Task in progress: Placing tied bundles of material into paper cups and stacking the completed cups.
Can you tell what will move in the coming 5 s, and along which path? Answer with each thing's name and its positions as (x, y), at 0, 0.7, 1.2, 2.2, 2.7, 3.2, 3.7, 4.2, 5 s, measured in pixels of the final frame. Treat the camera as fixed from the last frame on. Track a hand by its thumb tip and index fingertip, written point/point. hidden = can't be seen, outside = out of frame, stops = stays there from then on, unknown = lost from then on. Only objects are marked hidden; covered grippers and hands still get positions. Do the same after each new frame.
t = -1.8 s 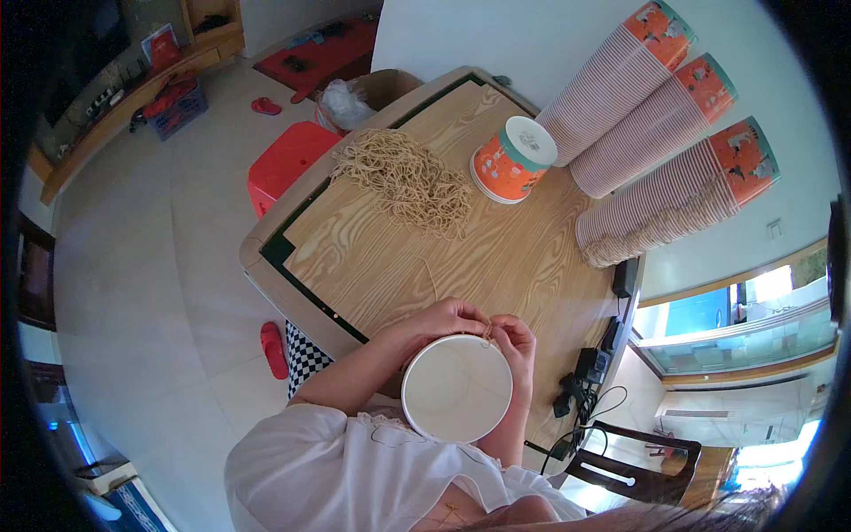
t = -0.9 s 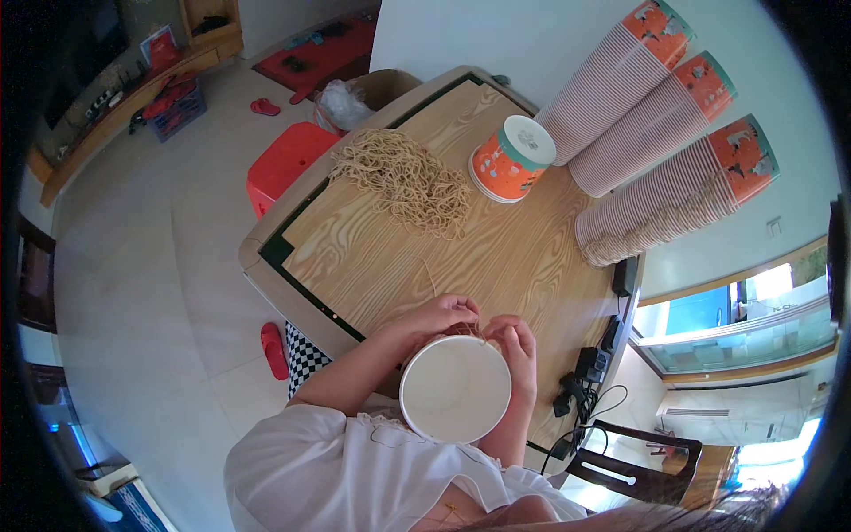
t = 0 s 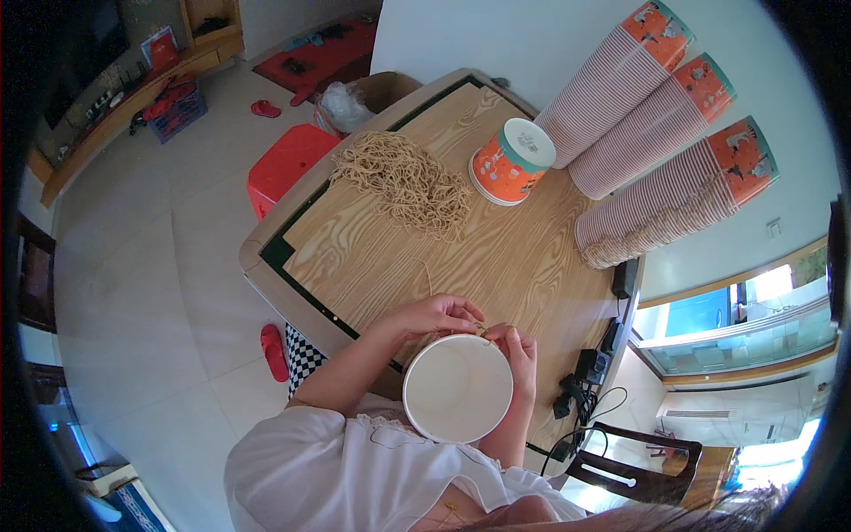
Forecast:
piece of tan twine: (483, 331) (485, 331) (485, 325) (486, 325) (484, 324) (476, 327) (474, 323) (472, 318) (476, 347)
left hand: (475, 326)/(481, 321) (481, 329)/(484, 327) (477, 325)/(482, 316) (477, 321)/(477, 322) (478, 324)/(479, 322) (475, 322)/(475, 319) (474, 312)/(472, 310) (470, 315)/(478, 307) (483, 347)/(489, 343)
right hand: (509, 328)/(489, 339) (482, 338)/(487, 337) (486, 330)/(491, 325) (488, 326)/(494, 325) (481, 325)/(484, 324) (479, 334)/(486, 337) (486, 347)/(486, 339) (476, 342)/(477, 340) (499, 375)/(509, 367)

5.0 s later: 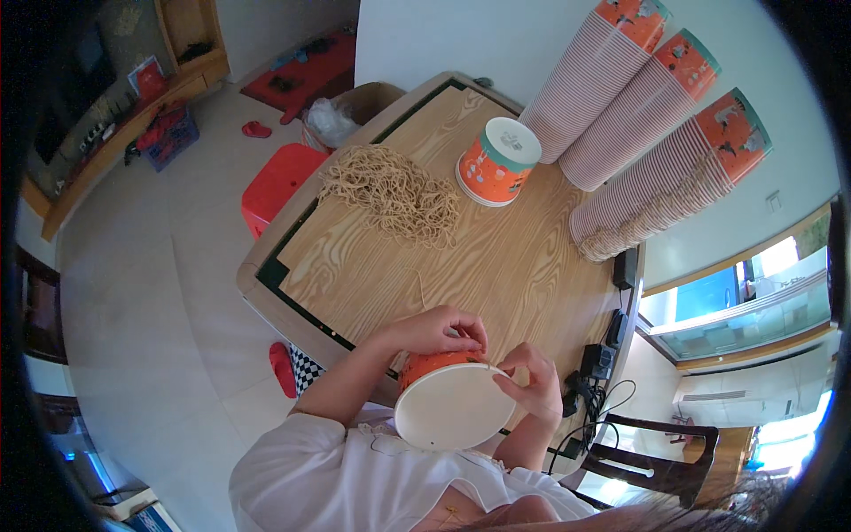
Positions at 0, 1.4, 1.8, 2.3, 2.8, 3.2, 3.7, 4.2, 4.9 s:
orange paper cup with white interior: (453, 399) (453, 401) (452, 402) (453, 400) (454, 399) (491, 326) (436, 367) (459, 332) (459, 332)
piece of tan twine: (471, 352) (475, 356) (472, 353) (467, 347) (460, 341) (444, 277) (470, 362) (467, 335) (487, 319)
left hand: (478, 352)/(485, 347) (476, 354)/(483, 346) (474, 354)/(486, 344) (470, 351)/(476, 345) (463, 336)/(466, 334) (428, 282)/(443, 278) (455, 337)/(463, 332) (463, 330)/(456, 327) (506, 337)/(516, 314)
right hand: (497, 379)/(505, 370) (497, 382)/(492, 364) (496, 384)/(491, 367) (495, 384)/(489, 365) (498, 386)/(493, 367) (536, 344)/(532, 336) (496, 362)/(499, 342) (503, 348)/(512, 328) (500, 328)/(503, 322)

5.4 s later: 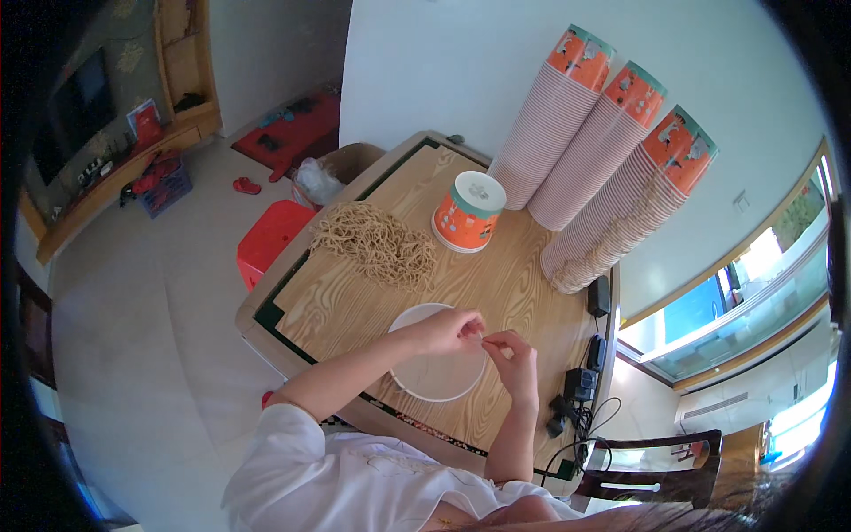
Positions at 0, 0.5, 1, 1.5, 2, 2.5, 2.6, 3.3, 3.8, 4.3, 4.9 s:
orange paper cup with white interior: (437, 358) (437, 358) (437, 358) (437, 358) (437, 354) (439, 353) (439, 353) (447, 399) (447, 418) (442, 416) (438, 409)
piece of tan twine: (479, 338) (477, 336) (478, 341) (482, 346) (455, 339) (455, 338) (455, 338) (456, 352) (457, 368) (439, 390) (432, 379)
left hand: (481, 345)/(484, 329) (479, 344)/(475, 340) (478, 340)/(474, 340) (483, 344)/(479, 343) (461, 329)/(456, 330) (464, 329)/(458, 328) (464, 330)/(458, 328) (448, 354)/(444, 345) (452, 368)/(449, 367) (457, 373)/(460, 369) (455, 358)/(457, 358)
right hand: (488, 345)/(490, 340) (483, 348)/(485, 341) (488, 349)/(490, 343) (494, 341)/(492, 349) (485, 337)/(481, 337) (478, 336)/(475, 322) (478, 335)/(475, 324) (486, 347)/(482, 348) (470, 361)/(467, 362) stops

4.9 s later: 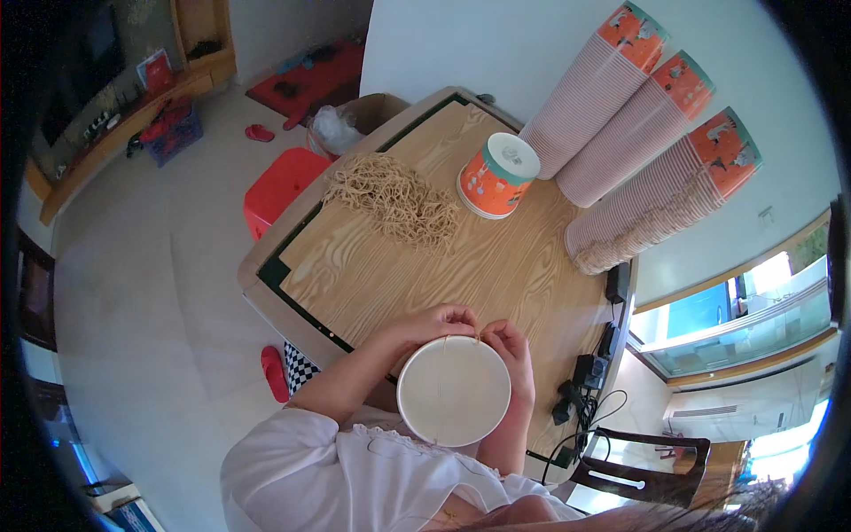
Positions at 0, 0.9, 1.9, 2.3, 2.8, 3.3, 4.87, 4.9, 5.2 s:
piece of tan twine: (447, 354) (461, 359) (457, 385) (461, 382) (457, 385) (462, 380) (454, 387) stops

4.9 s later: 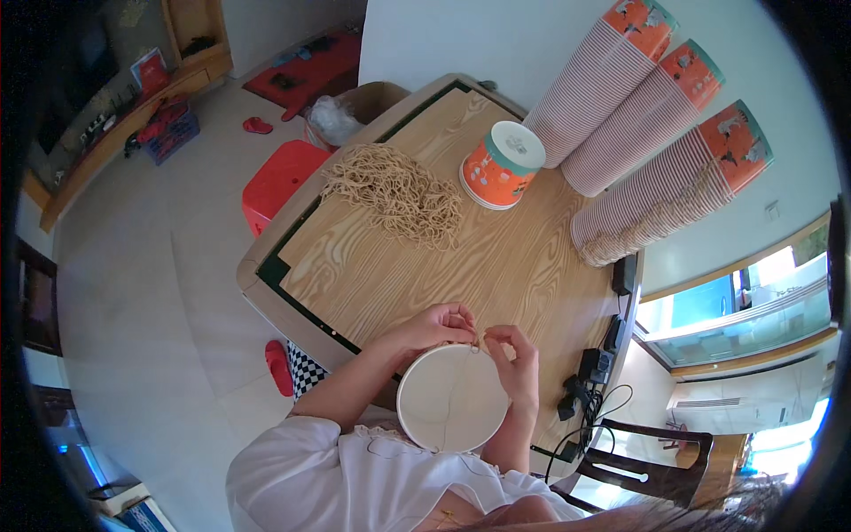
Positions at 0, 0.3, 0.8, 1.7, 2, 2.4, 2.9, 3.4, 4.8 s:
piece of tan twine: (456, 386) (459, 383) (456, 382) (459, 382) (460, 382) (455, 386) (468, 376) (474, 392) (479, 386)
left hand: (471, 339)/(472, 326) (475, 337)/(474, 328) (475, 349)/(472, 344) (477, 339)/(477, 338) (472, 329)/(472, 332) (470, 318)/(471, 327) (477, 346)/(480, 338) (477, 337)/(481, 338) (473, 337)/(475, 336)
right hand: (491, 341)/(492, 334) (482, 345)/(487, 327) (482, 342)/(490, 322) (490, 322)/(490, 318) (489, 327)/(490, 318) (474, 349)/(478, 335) (488, 336)/(492, 331) stops

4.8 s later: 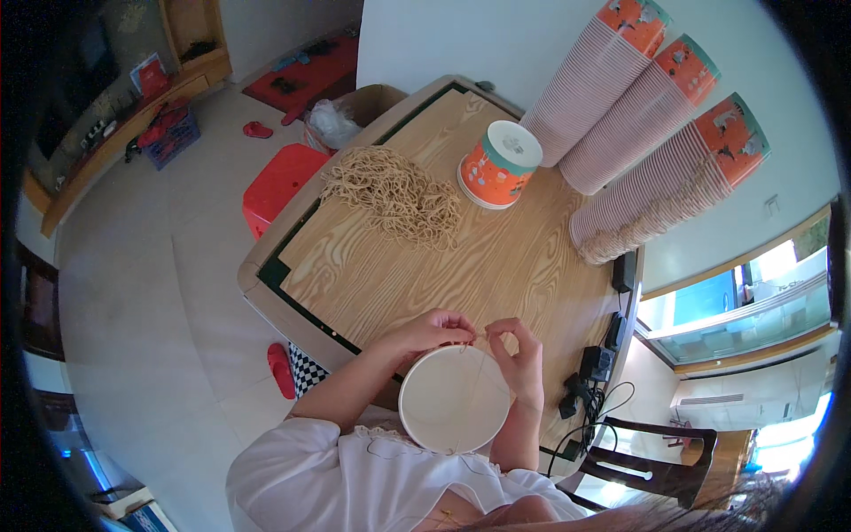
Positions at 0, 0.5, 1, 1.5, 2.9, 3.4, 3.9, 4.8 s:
orange paper cup with white interior: (455, 398) (453, 400) (451, 400) (450, 403) (458, 368) (458, 378) (460, 378) (460, 359)
piece of tan twine: (479, 384) (458, 389) (484, 382) (474, 386) (486, 383) (478, 396) (480, 396) (478, 369)
left hand: (472, 336)/(475, 335) (472, 335)/(476, 333) (463, 341)/(467, 343) (462, 344)/(464, 349) (453, 361)/(462, 355) (456, 376)/(469, 366) (459, 374)/(468, 363) (443, 342)/(448, 329)
right hand: (490, 339)/(494, 330) (478, 343)/(479, 329) (498, 340)/(497, 334) (482, 332)/(483, 327) (498, 364)/(498, 353) (486, 360)/(492, 353) (495, 372)/(503, 356) (501, 365)/(516, 355)

